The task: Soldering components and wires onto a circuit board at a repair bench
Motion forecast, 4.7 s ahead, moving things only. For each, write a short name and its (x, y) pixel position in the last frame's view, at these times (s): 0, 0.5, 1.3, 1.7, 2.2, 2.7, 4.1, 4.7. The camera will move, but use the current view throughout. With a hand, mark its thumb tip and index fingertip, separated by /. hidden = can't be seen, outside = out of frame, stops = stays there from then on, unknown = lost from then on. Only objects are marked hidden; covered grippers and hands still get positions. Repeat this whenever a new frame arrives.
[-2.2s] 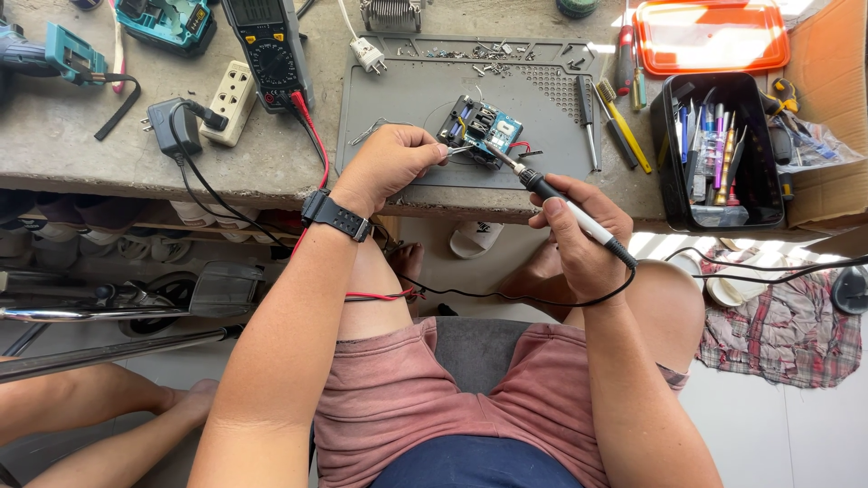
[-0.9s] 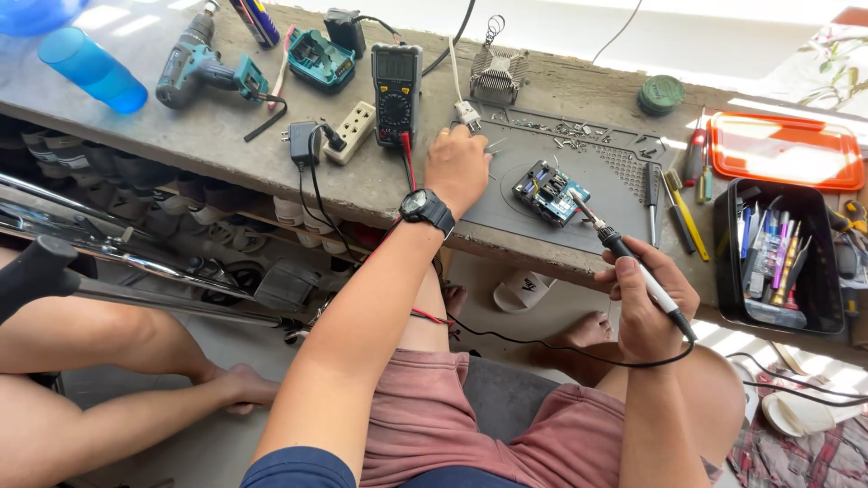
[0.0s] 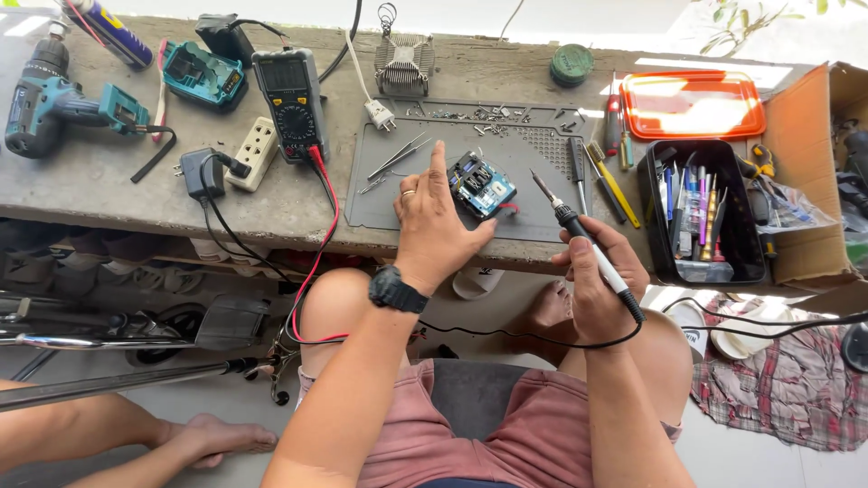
black and white soldering iron: (585, 243) (584, 246) (536, 286) (529, 281) stops
blue circuit board with wires: (486, 190) (461, 198) (477, 194) stops
left hand: (491, 227)/(436, 147) (422, 228)/(444, 149) (472, 193)/(475, 176) (473, 191)/(470, 173) stops
right hand: (580, 238)/(585, 221) (572, 244)/(581, 224) (521, 280)/(540, 262) (515, 273)/(531, 261) (520, 276)/(536, 264) (521, 275)/(535, 264) (520, 274)/(536, 259) (521, 271)/(536, 255)

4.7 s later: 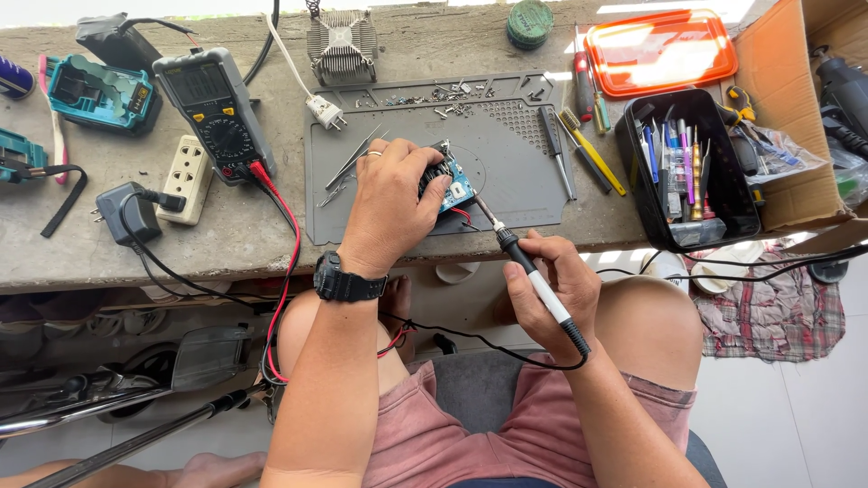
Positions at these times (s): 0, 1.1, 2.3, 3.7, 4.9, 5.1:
metal tweezers: (351, 159) (351, 159) (360, 134) (460, 237) (462, 227) (461, 227)
left hand: (447, 178)/(440, 164) (447, 180)/(440, 164) (348, 145)/(349, 144) (452, 248)/(460, 245) (455, 237)/(462, 234) (454, 237)/(462, 235)

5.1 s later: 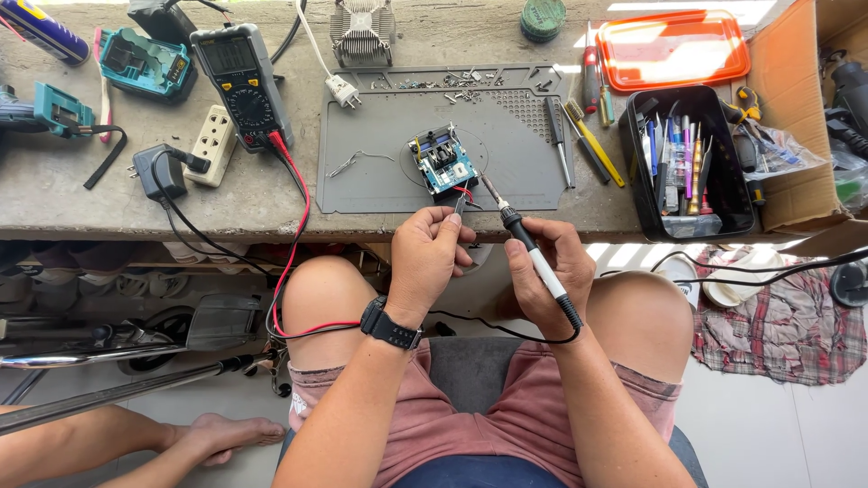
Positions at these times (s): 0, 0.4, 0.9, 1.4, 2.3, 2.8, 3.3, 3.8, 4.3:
black and white soldering iron: (529, 251) (529, 252) (530, 252) (528, 251) (535, 243) (527, 194) (491, 221) (554, 223) (565, 209)
blue circuit board with wires: (445, 164) (445, 164) (445, 164) (445, 164) (445, 164) (445, 164) (429, 171) (431, 169) (416, 160)
metal tweezers: (460, 206) (460, 205) (460, 207) (460, 208) (459, 213) (399, 211) (355, 185) (397, 182) (349, 178)
left hand: (453, 217)/(461, 216) (453, 216)/(462, 216) (453, 217)/(462, 217) (452, 218)/(461, 219) (451, 225)/(460, 225) (411, 213)/(421, 215) (370, 184)/(366, 191) (434, 211)/(391, 194) (371, 205)/(346, 186)
right hand: (514, 240)/(527, 226) (514, 241)/(527, 227) (513, 241)/(526, 227) (514, 241)/(526, 228) (520, 232)/(533, 215) (505, 181)/(517, 169) (474, 215)/(475, 201) (539, 212)/(555, 196) (563, 202)/(555, 193)

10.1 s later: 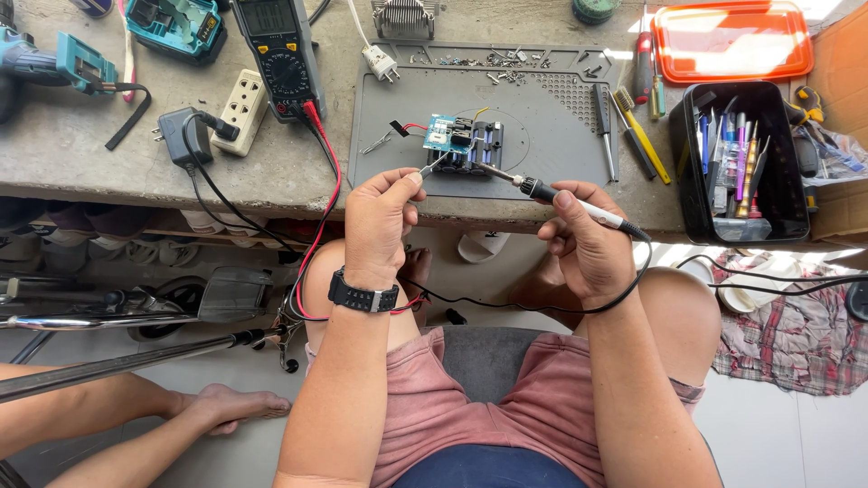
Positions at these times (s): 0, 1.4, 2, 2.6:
black and white soldering iron: (562, 199) (597, 195) stops
blue circuit board with wires: (450, 134) (438, 134) (421, 86) (420, 91)
metal tweezers: (429, 168) (414, 159) (398, 96) (407, 99)
left hand: (418, 178)/(418, 172) (403, 167)/(403, 162) (394, 106)/(393, 101) (401, 112)/(400, 107)
right hand: (561, 194)/(558, 190) (597, 185)/(593, 182) stops

